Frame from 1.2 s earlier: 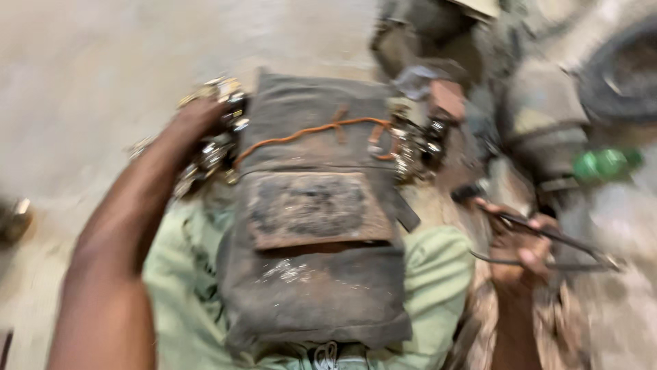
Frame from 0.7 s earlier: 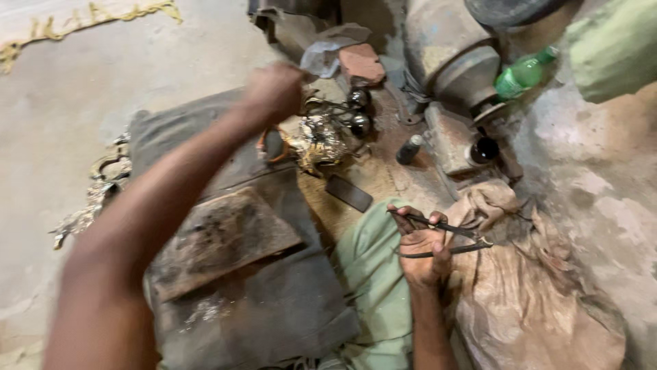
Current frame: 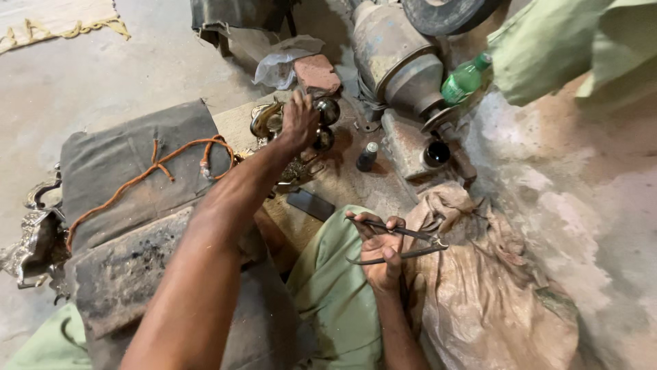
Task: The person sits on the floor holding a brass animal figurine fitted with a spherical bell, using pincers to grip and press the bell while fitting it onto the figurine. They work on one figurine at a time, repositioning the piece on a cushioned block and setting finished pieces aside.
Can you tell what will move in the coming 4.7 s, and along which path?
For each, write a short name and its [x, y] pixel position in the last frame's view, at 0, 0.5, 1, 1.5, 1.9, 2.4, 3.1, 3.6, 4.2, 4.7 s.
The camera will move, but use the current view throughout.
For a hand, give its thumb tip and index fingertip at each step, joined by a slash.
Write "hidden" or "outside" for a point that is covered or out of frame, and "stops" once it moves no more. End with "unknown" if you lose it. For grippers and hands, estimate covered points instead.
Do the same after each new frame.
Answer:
black metal pincers: [402, 241] [402, 249] [434, 256] outside hidden hidden outside hidden [21, 236] outside
brass animal figurine with spherical bell: [296, 117] [304, 112] [240, 65] outside outside outside outside outside [43, 166] outside
left hand: [312, 124]/[304, 117] [324, 113]/[325, 84] [256, 73]/[234, 24] [55, 178]/outside [67, 222]/outside [79, 219]/outside [91, 195]/outside [73, 118]/[10, 90] [110, 183]/[135, 96] [72, 106]/[3, 59]
right hand: [385, 249]/[387, 222] [383, 252]/[388, 229] [404, 270]/[418, 232] outside unknown

